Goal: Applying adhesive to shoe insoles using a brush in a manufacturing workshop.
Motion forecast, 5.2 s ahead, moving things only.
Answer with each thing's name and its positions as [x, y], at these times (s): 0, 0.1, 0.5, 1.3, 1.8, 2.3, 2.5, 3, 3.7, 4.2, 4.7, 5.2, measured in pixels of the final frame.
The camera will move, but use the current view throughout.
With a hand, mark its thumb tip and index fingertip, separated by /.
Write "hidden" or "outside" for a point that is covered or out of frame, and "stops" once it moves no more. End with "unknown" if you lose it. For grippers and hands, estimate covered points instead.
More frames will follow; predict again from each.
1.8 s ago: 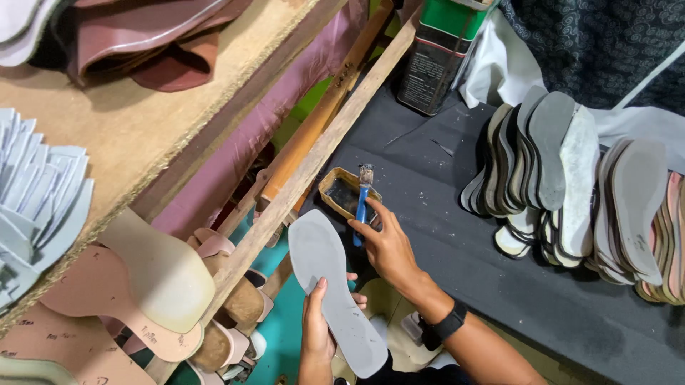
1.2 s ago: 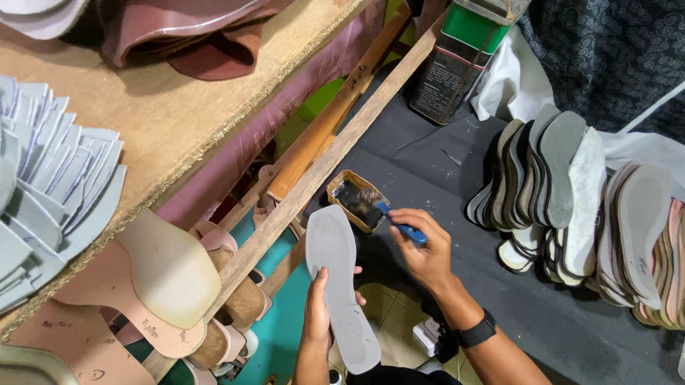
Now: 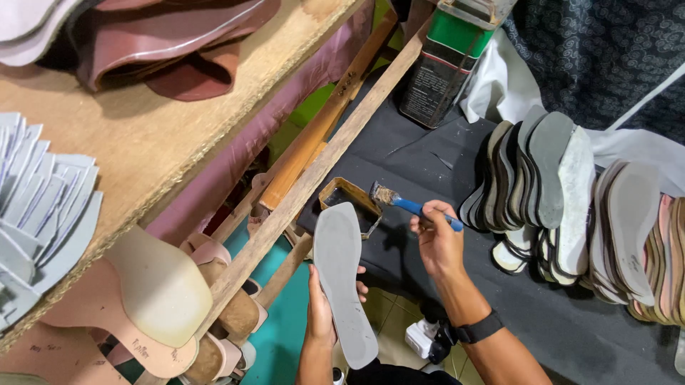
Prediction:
grey insole: [341, 284] [344, 286] [348, 288] [398, 302] [455, 345] outside outside outside outside outside outside outside
blue-handled glue brush: [415, 209] [417, 212] [411, 221] [484, 277] outside outside outside outside outside outside outside outside
left hand: [309, 265]/[350, 257] [313, 265]/[355, 263] [313, 262]/[350, 250] [370, 266]/[411, 273] [436, 300]/[473, 317] outside outside outside outside outside outside outside
right hand: [429, 209]/[431, 206] [429, 213]/[424, 206] [415, 231]/[416, 223] [468, 301]/[467, 280] outside/[568, 377] outside outside outside outside outside outside outside

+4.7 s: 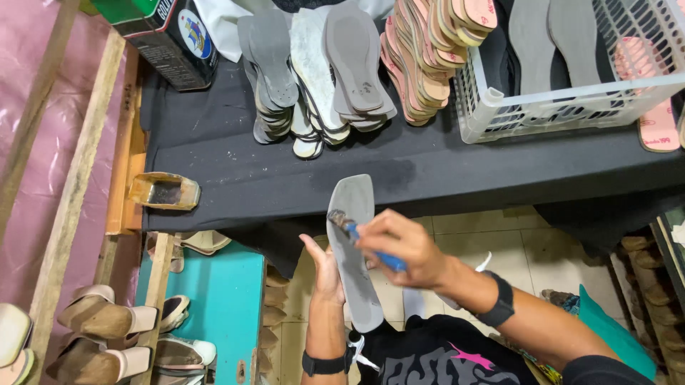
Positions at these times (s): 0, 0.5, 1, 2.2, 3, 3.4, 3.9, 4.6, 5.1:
grey insole: [352, 253] [347, 266] [347, 257] [340, 237] [328, 233] [318, 231] [298, 217] [277, 214] [275, 215]
blue-handled glue brush: [366, 240] [380, 220] [383, 237] [379, 231] [362, 267] [366, 271] [367, 281] [350, 303] [341, 285]
left hand: [300, 239]/[355, 224] [313, 242]/[354, 231] [314, 234]/[354, 227] [310, 219]/[348, 206] [296, 224]/[334, 207] [282, 226]/[320, 207] [264, 219]/[302, 199] [244, 226]/[273, 198] [242, 229]/[272, 201]
right hand: [365, 248]/[361, 239] [377, 232]/[374, 225] [382, 251]/[379, 244] [377, 242]/[374, 238] [363, 274]/[357, 269] [365, 287]/[362, 282] [365, 293]/[363, 288] [347, 313]/[342, 308] [340, 287]/[337, 284]

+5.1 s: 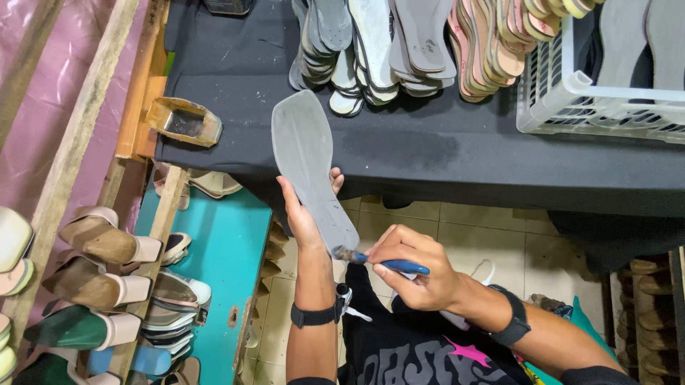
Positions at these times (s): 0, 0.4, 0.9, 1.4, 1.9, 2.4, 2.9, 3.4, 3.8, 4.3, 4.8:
grey insole: [311, 172] [318, 182] [332, 196] [343, 205] [346, 220] [333, 226] [330, 239] [304, 234] [255, 199] [210, 175] [184, 188]
blue-handled glue brush: [380, 261] [373, 258] [387, 227] [373, 251] [371, 194] [371, 190] [362, 221] [329, 279] [277, 247] [213, 225] [220, 149]
left hand: [276, 180]/[310, 157] [285, 183]/[320, 165] [300, 188]/[343, 175] [315, 194]/[351, 185] [319, 205]/[351, 196] [301, 213]/[338, 204] [300, 222]/[336, 214] [272, 221]/[307, 212] [218, 192]/[259, 182] [172, 169]/[213, 161] [147, 184]/[187, 170]
right hand: [379, 263]/[377, 259] [372, 260]/[370, 256] [380, 241]/[378, 233] [369, 266]/[364, 259] [367, 202]/[364, 195] [359, 202]/[355, 195] [354, 237]/[349, 232] [327, 287]/[317, 280] [270, 260]/[260, 252] [203, 231]/[182, 223] [190, 154]/[187, 150]

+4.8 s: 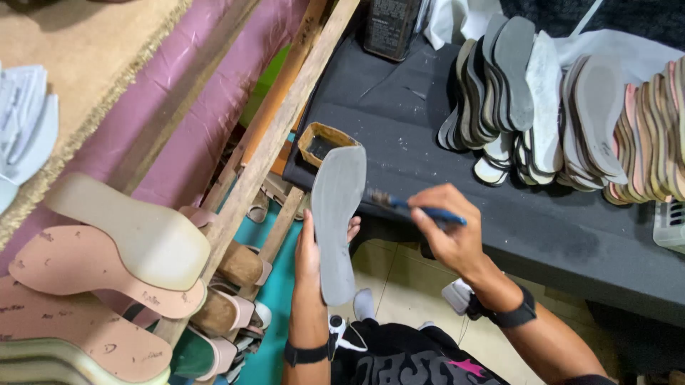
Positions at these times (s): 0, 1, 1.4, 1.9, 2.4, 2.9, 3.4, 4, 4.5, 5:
grey insole: [335, 225] [320, 238] [407, 237] [616, 306] outside outside outside outside stops
blue-handled glue brush: [415, 207] [356, 163] stops
left hand: [304, 212]/[338, 206] [288, 228]/[321, 220] [384, 210]/[417, 215] [647, 272]/[651, 296] outside [583, 220]/[598, 229] [551, 221]/[562, 229] [606, 258]/[614, 261] [584, 271]/[586, 262] [361, 226]/[361, 217]
right hand: [412, 214]/[412, 210] [362, 199]/[346, 168] [467, 219]/[472, 196] outside outside outside outside outside outside [499, 220]/[490, 213]

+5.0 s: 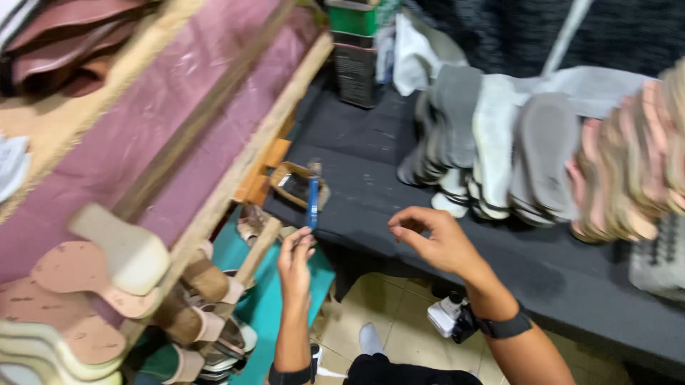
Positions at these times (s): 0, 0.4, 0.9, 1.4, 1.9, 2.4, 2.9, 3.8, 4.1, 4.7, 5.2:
blue-handled glue brush: [312, 197] [312, 197] [357, 187] [603, 234] [667, 261] [641, 255] [464, 211] [373, 186] [361, 230] [366, 238] [341, 225]
grey insole with dark marks: [548, 153] [548, 153] [548, 153] [548, 153] [551, 144] [536, 138] [365, 220] [305, 225] [313, 219] [321, 222] [311, 233]
left hand: [304, 238]/[308, 231] [308, 217]/[301, 209] [352, 216]/[343, 205] [533, 179]/[530, 181] [553, 162]/[523, 147] [531, 145]/[520, 148] [355, 205]/[364, 192] [285, 196]/[319, 204] [296, 192]/[327, 202] [306, 194]/[335, 208] [289, 208]/[324, 215]
right hand: [396, 231]/[393, 226] [322, 217]/[308, 194] [353, 213]/[346, 188] [627, 241]/[629, 230] outside outside/[683, 251] [483, 216]/[475, 204] [357, 187]/[358, 174] [349, 234]/[349, 218] [356, 243]/[355, 229] [322, 230]/[323, 219]

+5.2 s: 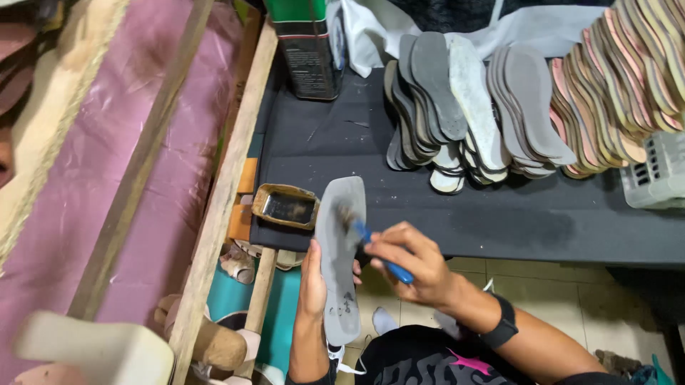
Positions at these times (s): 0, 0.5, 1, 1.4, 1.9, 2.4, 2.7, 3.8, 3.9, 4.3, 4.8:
blue-handled glue brush: [375, 244] [361, 240] [372, 236] [376, 258] [370, 314] [371, 281] [374, 323] [368, 345] [366, 351] [362, 352] [378, 364]
grey insole with dark marks: [339, 260] [337, 281] [342, 281] [337, 281] [334, 278] [341, 276] [330, 273] [325, 250] [327, 248] [328, 243] [325, 238]
left hand: [310, 241]/[345, 237] [310, 261]/[345, 255] [295, 268]/[345, 249] [272, 283]/[335, 247] [290, 261]/[340, 255] [310, 252]/[347, 235] [295, 254]/[342, 235] [289, 230]/[338, 214] [291, 230]/[340, 213] [293, 222]/[343, 207] [286, 218]/[338, 201]
right hand: [372, 261]/[371, 249] [359, 247]/[359, 238] [371, 246]/[371, 237] [379, 267]/[377, 259] [376, 332]/[369, 324] [386, 300]/[373, 289] [382, 331]/[374, 322] [372, 365]/[363, 355] [376, 366]/[366, 362] [374, 377]/[359, 364] outside/[376, 374]

